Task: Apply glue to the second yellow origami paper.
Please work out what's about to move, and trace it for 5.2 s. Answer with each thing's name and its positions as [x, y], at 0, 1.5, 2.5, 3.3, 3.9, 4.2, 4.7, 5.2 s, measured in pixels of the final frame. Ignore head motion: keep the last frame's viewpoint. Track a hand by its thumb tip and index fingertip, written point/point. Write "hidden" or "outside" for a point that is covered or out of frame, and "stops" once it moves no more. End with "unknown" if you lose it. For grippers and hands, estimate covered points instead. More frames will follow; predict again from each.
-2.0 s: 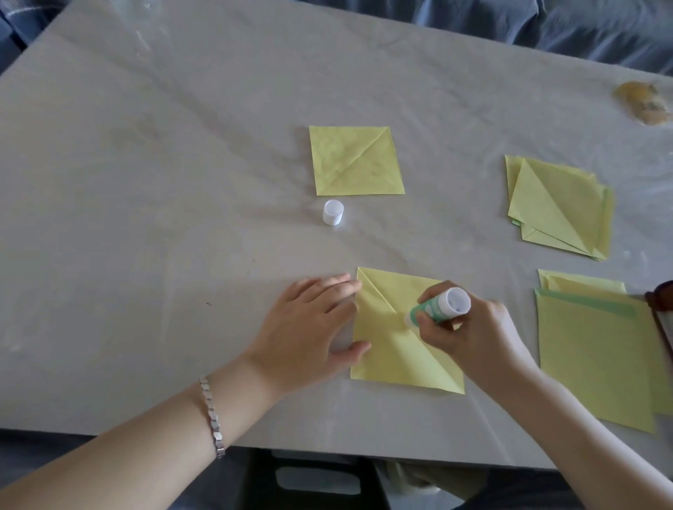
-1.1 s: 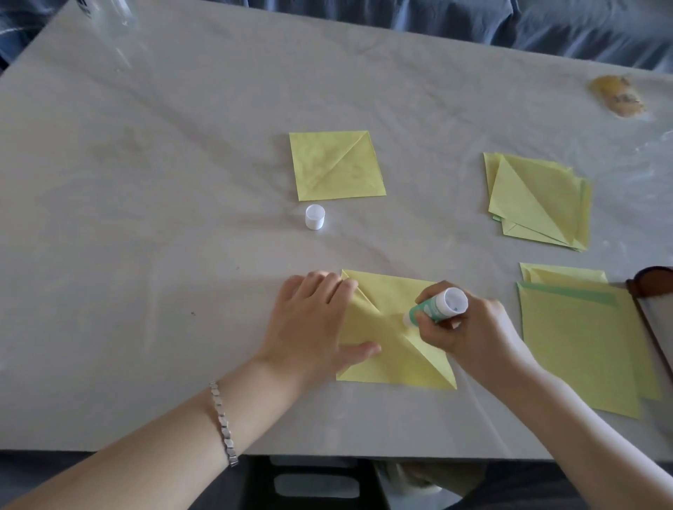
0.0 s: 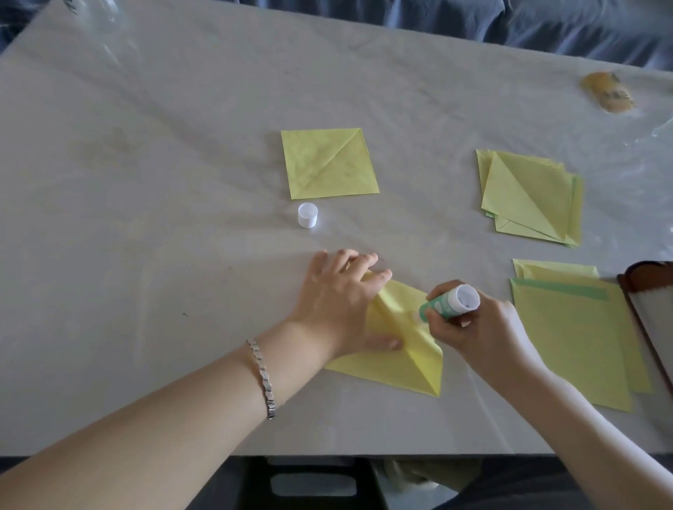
green and white glue stick: [448, 304] [466, 268] [456, 279] [392, 294] [426, 314] [439, 312] [436, 302] [376, 326]
left hand: [406, 332]/[396, 255] [387, 381]/[398, 361] [391, 392]/[400, 367] [335, 338]/[338, 302] [338, 357]/[339, 299] [341, 361]/[338, 296] stops
right hand: [423, 313]/[429, 309] [439, 272]/[446, 266] [431, 287]/[437, 283] [369, 298]/[383, 303] [397, 319]/[408, 317] [407, 318]/[421, 317] [407, 307]/[415, 308] [352, 335]/[362, 330]

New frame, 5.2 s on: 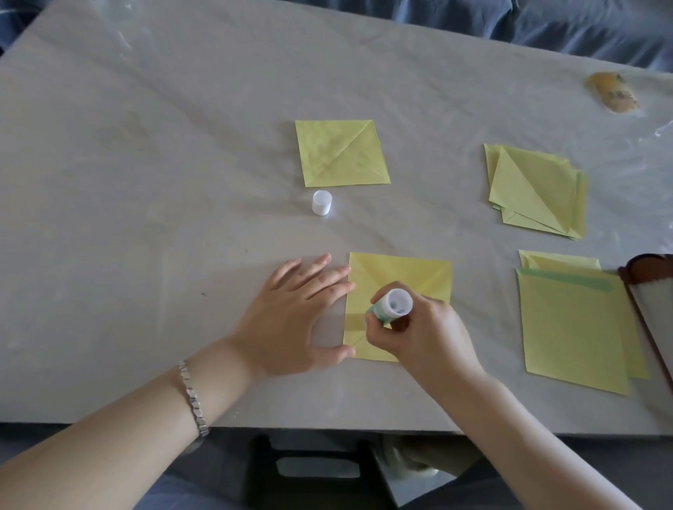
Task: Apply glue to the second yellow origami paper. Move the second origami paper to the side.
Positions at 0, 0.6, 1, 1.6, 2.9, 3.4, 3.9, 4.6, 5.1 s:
green and white glue stick: [389, 308] [462, 301] [381, 317] [469, 335] [452, 350] [521, 297] [478, 232] [484, 211] [473, 176]
creased yellow origami paper: [400, 306] [400, 306] [400, 306] [400, 306] [400, 306] [399, 309] [397, 311] [397, 314] [248, 105]
left hand: [352, 346]/[350, 283] [354, 344]/[351, 280] [351, 344]/[349, 282] [358, 344]/[350, 282] [348, 324]/[348, 289] [352, 264]/[354, 248] [345, 244]/[362, 241] [356, 255]/[356, 260] [188, 144]/[187, 139]
right hand: [366, 316]/[376, 311] [429, 310]/[439, 309] [358, 328]/[369, 325] [444, 345]/[452, 340] [425, 365]/[433, 353] [493, 305]/[499, 298] [451, 237]/[464, 216] [462, 218]/[475, 195] [446, 189]/[464, 157]

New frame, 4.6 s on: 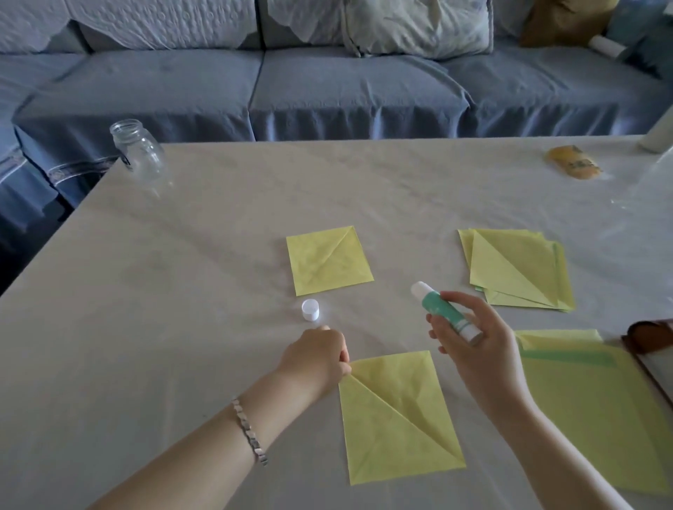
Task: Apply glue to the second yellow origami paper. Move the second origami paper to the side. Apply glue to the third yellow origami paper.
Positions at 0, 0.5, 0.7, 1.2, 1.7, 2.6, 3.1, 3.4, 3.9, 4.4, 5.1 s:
green and white glue stick: [446, 311] [424, 287] [394, 292] [442, 305] [668, 332] [633, 326] [452, 334] [462, 332] [375, 302] [369, 308] [438, 311]
creased yellow origami paper: [396, 413] [243, 237] [226, 257] [221, 251] stops
creased yellow origami paper: [584, 419] [584, 419] [584, 419] [584, 419] [591, 419] [495, 318] [404, 367] [406, 370] [400, 370] stops
left hand: [345, 357]/[346, 362] [192, 281]/[191, 279] [183, 290]/[182, 280] [287, 280]/[282, 259] [551, 388]/[532, 345] [436, 337]/[442, 348] [364, 373]/[341, 399] [406, 410]/[393, 365] [396, 409]/[385, 380] stops
right hand: [429, 318]/[433, 299] [407, 296]/[409, 275] [380, 302]/[379, 280] [426, 312]/[433, 291] [633, 331]/[653, 314] [600, 327]/[623, 306] [438, 342]/[441, 323] [447, 338]/[450, 321] [362, 298]/[370, 307] [352, 313]/[365, 318] [422, 314]/[427, 318]

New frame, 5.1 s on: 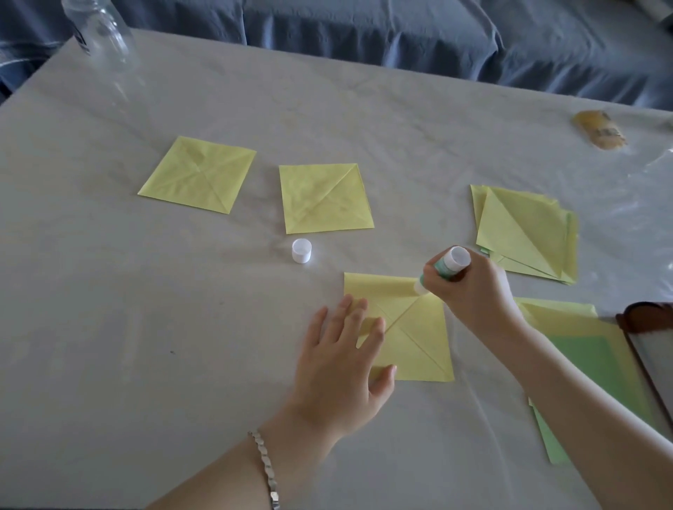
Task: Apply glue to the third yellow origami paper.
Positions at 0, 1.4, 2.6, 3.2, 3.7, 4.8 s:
green and white glue stick: [444, 268] [429, 279] [450, 280] [463, 304] [466, 340] [449, 330]
left hand: [386, 365]/[373, 332] [374, 362]/[370, 333] [385, 363]/[387, 332] [388, 363]/[385, 333] [398, 367]/[392, 332] [400, 367]/[391, 328]
right hand: [425, 270]/[430, 275] [411, 279]/[419, 281] [432, 281]/[434, 284] [442, 306]/[444, 307] [443, 344]/[449, 347] [426, 338]/[430, 337]

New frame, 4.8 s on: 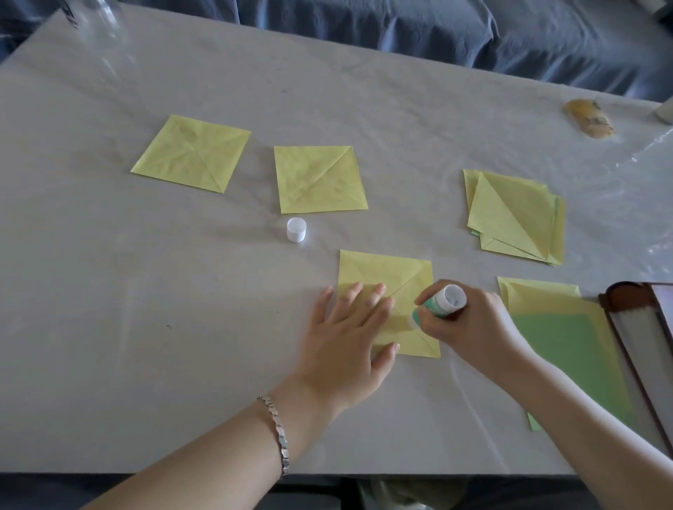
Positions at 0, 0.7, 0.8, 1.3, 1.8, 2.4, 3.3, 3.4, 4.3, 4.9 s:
green and white glue stick: [440, 305] [433, 309] [428, 294] [418, 295] [406, 257] [406, 290] [391, 303] [390, 293] [372, 261] [375, 294]
left hand: [392, 342]/[383, 306] [392, 341]/[376, 303] [392, 342]/[374, 304] [392, 342]/[365, 300] [392, 342]/[360, 299] [392, 342]/[355, 298] [359, 336]/[336, 292] [359, 337]/[336, 294] [361, 340]/[332, 298] [360, 341]/[330, 300]
right hand: [418, 314]/[421, 312] [411, 317]/[416, 319] [406, 299]/[410, 301] [397, 303]/[401, 303] [386, 258]/[391, 262] [385, 299]/[388, 298] [368, 313]/[374, 313] [368, 304]/[373, 304] [353, 267]/[358, 268] [352, 305]/[356, 305]

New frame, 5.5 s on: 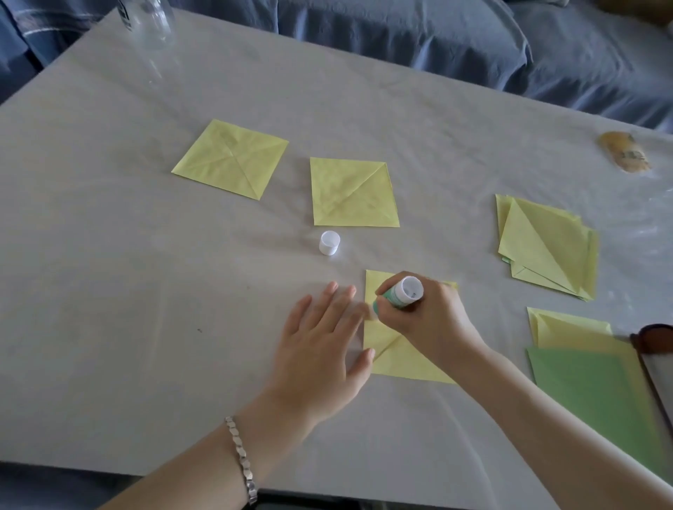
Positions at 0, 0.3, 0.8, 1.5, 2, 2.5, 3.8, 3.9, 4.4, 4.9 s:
green and white glue stick: [399, 295] [400, 320] [442, 352] [425, 349] [450, 384] [505, 415] [521, 329] [523, 331] [524, 318] [510, 317]
creased yellow origami paper: [411, 326] [411, 326] [423, 346] stops
left hand: [368, 349]/[361, 313] [362, 356]/[357, 313] [358, 362]/[376, 323] [356, 381]/[364, 369] [357, 384]/[366, 376] [362, 384]/[365, 379] [368, 293]/[375, 280] [368, 292]/[375, 278] [372, 300]/[378, 296] [398, 279]/[385, 260]
right hand: [375, 302]/[382, 304] [376, 327]/[380, 325] [417, 356]/[417, 353] [400, 349]/[402, 350] [423, 388]/[426, 385] [472, 416]/[479, 416] [487, 321]/[495, 313] [491, 323]/[498, 313] [487, 306]/[504, 290] [481, 330]/[483, 305]

